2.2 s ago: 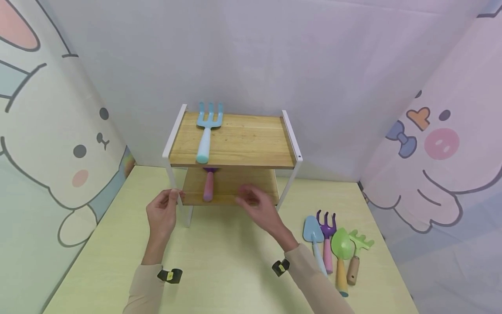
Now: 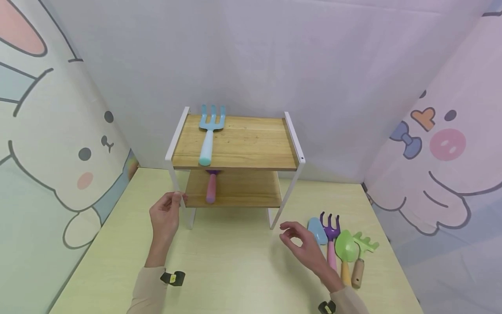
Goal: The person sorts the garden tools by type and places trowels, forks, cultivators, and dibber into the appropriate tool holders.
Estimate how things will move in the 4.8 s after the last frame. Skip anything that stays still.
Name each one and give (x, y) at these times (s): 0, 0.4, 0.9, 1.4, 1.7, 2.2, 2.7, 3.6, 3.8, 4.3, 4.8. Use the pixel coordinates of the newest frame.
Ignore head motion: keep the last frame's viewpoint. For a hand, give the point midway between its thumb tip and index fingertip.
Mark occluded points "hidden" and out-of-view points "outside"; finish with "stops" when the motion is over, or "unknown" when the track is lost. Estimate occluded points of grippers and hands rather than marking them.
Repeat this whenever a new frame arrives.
right hand: (282, 235) (290, 241) (301, 246) (315, 253) (322, 258) (323, 264) (318, 263) (318, 260) (318, 259) (317, 258) (314, 257)

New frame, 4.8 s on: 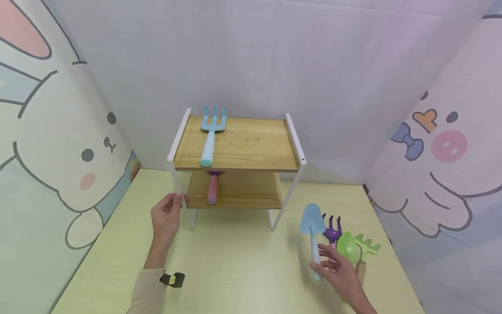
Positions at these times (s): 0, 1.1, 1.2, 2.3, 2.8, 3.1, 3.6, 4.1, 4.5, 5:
light blue trowel: (314, 239) (298, 237) (297, 236) (278, 226) (272, 218) (267, 213) (261, 206) (256, 198) (253, 192) (248, 186)
right hand: (316, 258) (301, 256) (300, 256) (280, 246) (272, 237) (267, 232) (260, 224) (255, 215) (252, 208) (246, 200)

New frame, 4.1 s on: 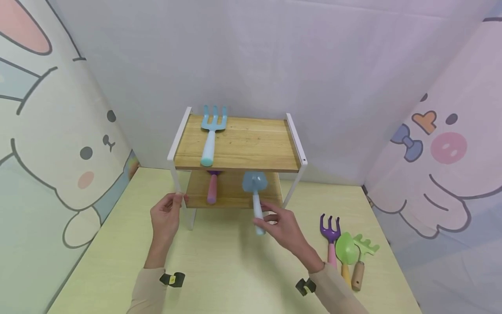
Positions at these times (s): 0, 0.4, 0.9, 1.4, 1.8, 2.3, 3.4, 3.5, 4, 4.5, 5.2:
light blue trowel: (256, 197) (253, 192) (248, 185) (244, 181) (241, 180) stops
right hand: (255, 214) (252, 207) (245, 199) (241, 194) (237, 192) (236, 189) (239, 184) (239, 184) (246, 187) (251, 194) (259, 209)

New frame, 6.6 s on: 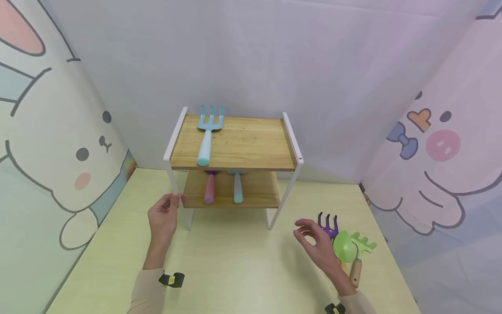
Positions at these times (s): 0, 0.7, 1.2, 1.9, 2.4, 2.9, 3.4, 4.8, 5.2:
purple cultivator with pink handle: (330, 237) (330, 237) (330, 237) (327, 243) (326, 244) (325, 244) (322, 242) (320, 236) (316, 234)
right hand: (298, 232) (311, 239) (322, 245) (332, 255) (331, 257) (329, 256) (326, 257) (323, 253) (319, 252)

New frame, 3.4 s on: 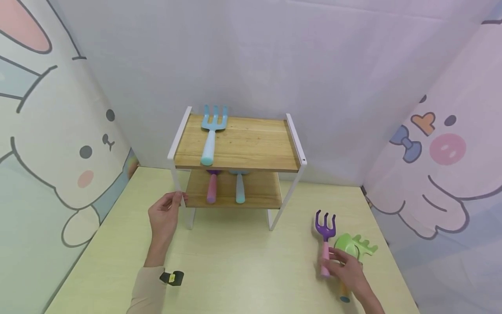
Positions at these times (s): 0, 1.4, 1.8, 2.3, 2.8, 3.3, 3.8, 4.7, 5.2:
purple cultivator with pink handle: (325, 243) (323, 238) (320, 234) (315, 232) (309, 232) (295, 227) (283, 220) (262, 200) (256, 190)
right hand: (328, 259) (324, 255) (321, 254) (316, 251) (311, 253) (298, 250) (286, 244) (265, 224) (259, 214)

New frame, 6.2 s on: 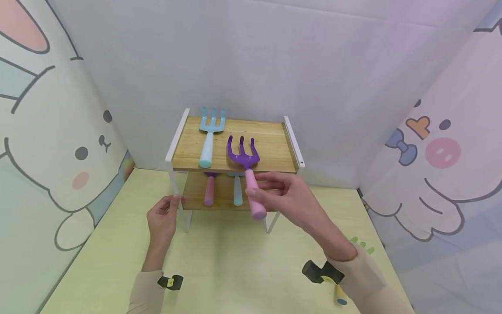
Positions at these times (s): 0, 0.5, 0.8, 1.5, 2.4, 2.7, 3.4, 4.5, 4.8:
purple cultivator with pink handle: (249, 174) (248, 162) (246, 155) (244, 141) (241, 137) stops
right hand: (251, 187) (247, 174) (244, 165) (239, 150) (236, 145) (238, 144) (240, 142) (255, 161) (259, 167)

